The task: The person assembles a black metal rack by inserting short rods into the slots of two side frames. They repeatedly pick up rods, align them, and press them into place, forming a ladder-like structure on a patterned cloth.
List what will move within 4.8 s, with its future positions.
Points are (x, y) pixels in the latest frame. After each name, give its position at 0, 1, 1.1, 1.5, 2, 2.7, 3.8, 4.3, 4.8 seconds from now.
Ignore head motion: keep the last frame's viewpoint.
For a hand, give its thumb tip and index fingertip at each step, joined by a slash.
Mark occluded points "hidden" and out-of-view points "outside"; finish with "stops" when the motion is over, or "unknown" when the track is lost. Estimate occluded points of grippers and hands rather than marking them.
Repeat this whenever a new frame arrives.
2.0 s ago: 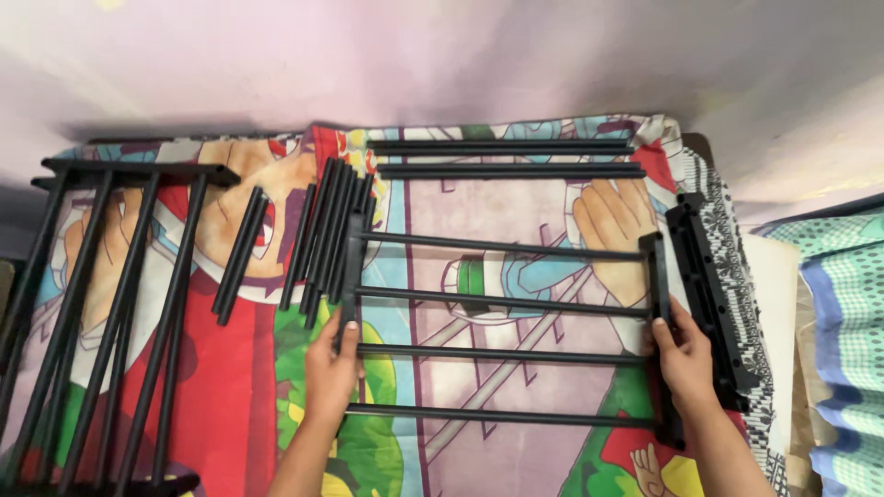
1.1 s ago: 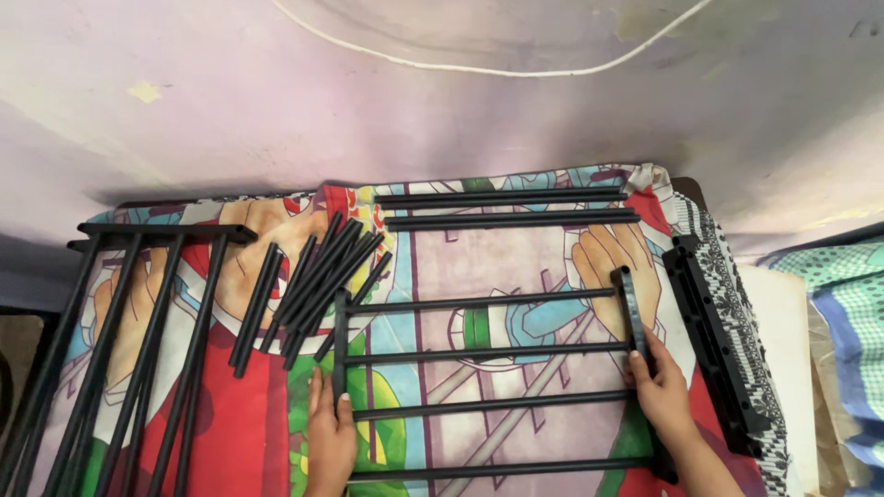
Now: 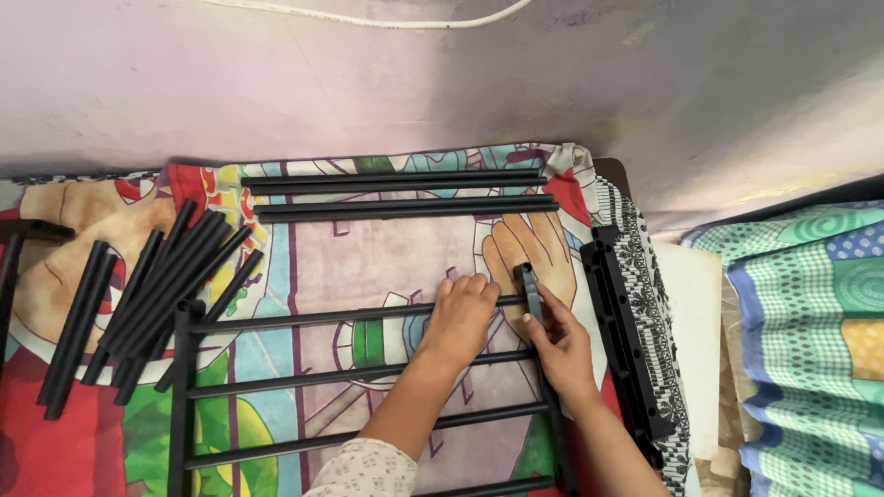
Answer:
left hand: (481, 311)/(496, 295) (481, 311)/(496, 288) (480, 308)/(496, 288) (481, 311)/(496, 288) (496, 315)/(498, 287) (489, 363)/(498, 353) (487, 361)/(504, 343) stops
right hand: (525, 319)/(536, 288) (526, 321)/(537, 287) (528, 321)/(537, 288) (528, 320)/(537, 288) (540, 314)/(538, 289) (530, 358)/(541, 315) stops

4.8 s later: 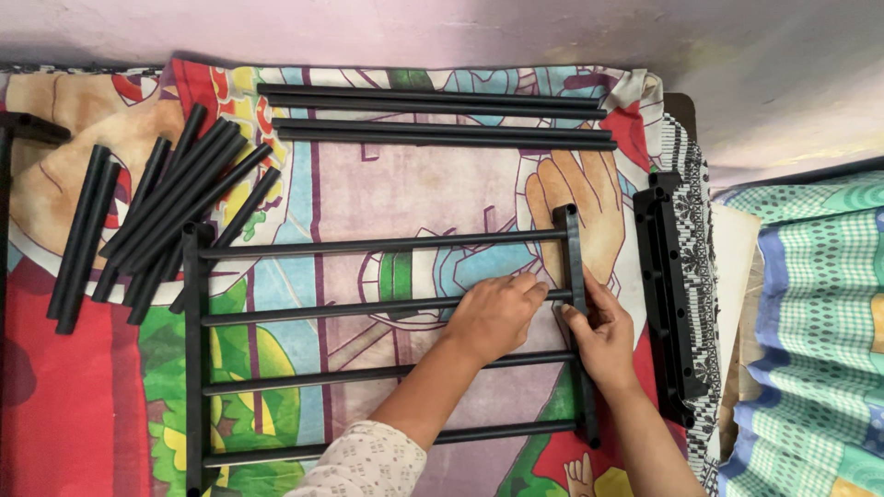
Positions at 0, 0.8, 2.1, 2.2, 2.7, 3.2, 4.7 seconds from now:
black ladder-like rack shelf: (389, 340) (397, 327) (377, 324) (377, 321) (378, 320) (379, 321) (399, 323)
left hand: (524, 308)/(540, 294) (251, 318)/(220, 282) (509, 417)/(517, 400) (508, 419)/(516, 400) (512, 421)/(518, 406) (516, 419)/(518, 411) (149, 419)/(168, 379)
right hand: (564, 310)/(578, 269) (600, 302)/(585, 282) (598, 395)/(574, 360) (599, 394)/(576, 361) (598, 395)/(573, 358) (586, 395)/(573, 358) (502, 415)/(497, 396)

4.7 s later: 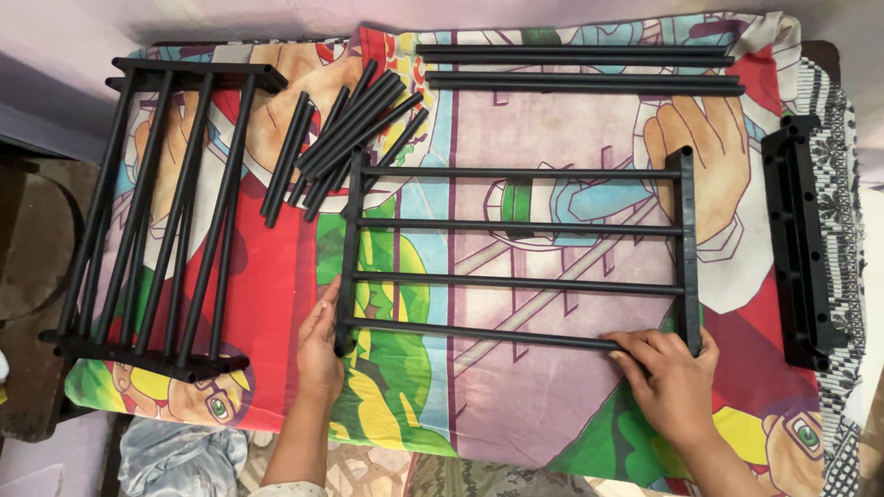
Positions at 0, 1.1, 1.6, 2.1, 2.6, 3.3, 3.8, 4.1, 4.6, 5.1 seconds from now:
left hand: (327, 302)/(340, 280) (344, 308)/(340, 280) stops

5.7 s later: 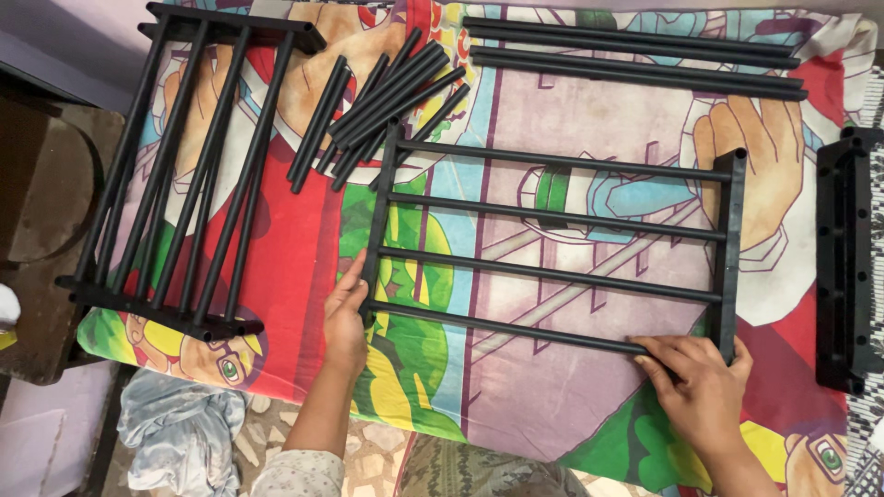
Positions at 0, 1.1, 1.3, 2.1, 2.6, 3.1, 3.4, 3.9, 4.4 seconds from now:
left hand: (366, 281)/(368, 250) (382, 301)/(369, 241) (381, 302)/(369, 239) (384, 301)/(375, 243) (379, 310)/(371, 245) (383, 291)/(379, 244) (379, 278)/(374, 243) (384, 237)/(374, 216) (383, 241)/(381, 219)
right hand: (639, 358)/(637, 340) (644, 356)/(641, 339) (643, 358)/(641, 340) (646, 361)/(644, 341) (642, 361)/(638, 341) (756, 331)/(753, 297) (740, 328)/(745, 292) (744, 274)/(753, 243) (740, 270)/(747, 239)

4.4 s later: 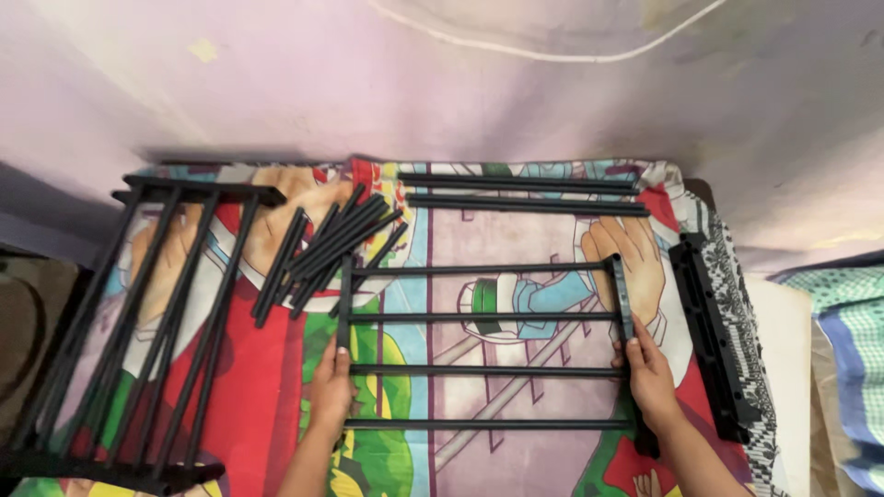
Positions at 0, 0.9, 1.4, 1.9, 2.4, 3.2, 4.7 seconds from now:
black ladder-like rack shelf: (486, 344) (486, 375) (478, 374) (475, 379) (480, 379) (479, 380) (474, 385)
left hand: (344, 352)/(340, 332) (563, 359)/(570, 332) (582, 356)/(591, 346) (575, 361)/(591, 348) (572, 362)/(588, 351) (588, 310)/(596, 305) (580, 317)/(588, 312)
right hand: (630, 342)/(630, 318) (641, 353)/(631, 331) (641, 356)/(634, 335) (639, 360)/(632, 341) (628, 356)/(631, 330) (628, 324)/(634, 301) (622, 327)/(626, 303)

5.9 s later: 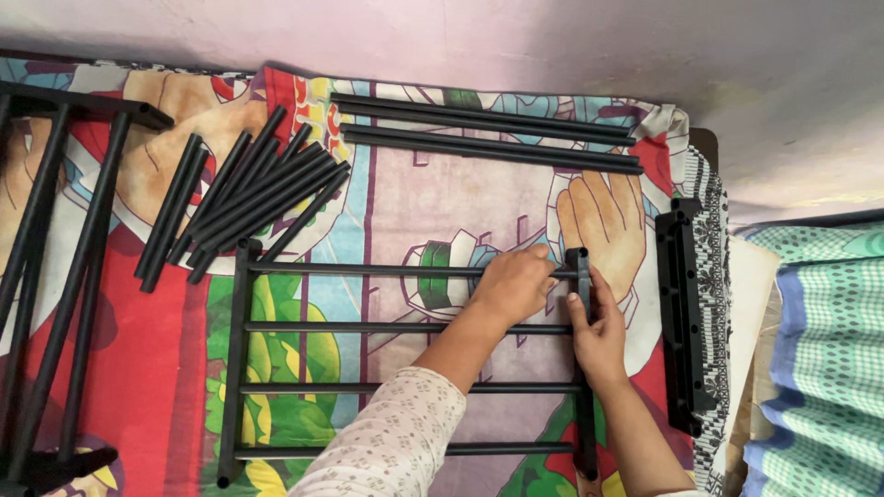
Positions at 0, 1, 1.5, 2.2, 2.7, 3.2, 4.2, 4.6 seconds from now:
black ladder-like rack shelf: (412, 359) (420, 348) (446, 303) (499, 317) (470, 319) (428, 284) (441, 301) (437, 306)
left hand: (554, 285)/(546, 280) (230, 313)/(229, 288) (189, 234)/(201, 182) (219, 262)/(212, 188) (256, 289)/(233, 225) (532, 361)/(544, 342) (566, 378)/(588, 354) (574, 379)/(592, 357)
right hand: (569, 297)/(587, 265) (580, 298)/(581, 271) (707, 271)/(698, 217) (790, 266)/(775, 205) (691, 290)/(660, 258) (585, 338)/(592, 304) (605, 379)/(618, 325) (604, 379)/(617, 326)

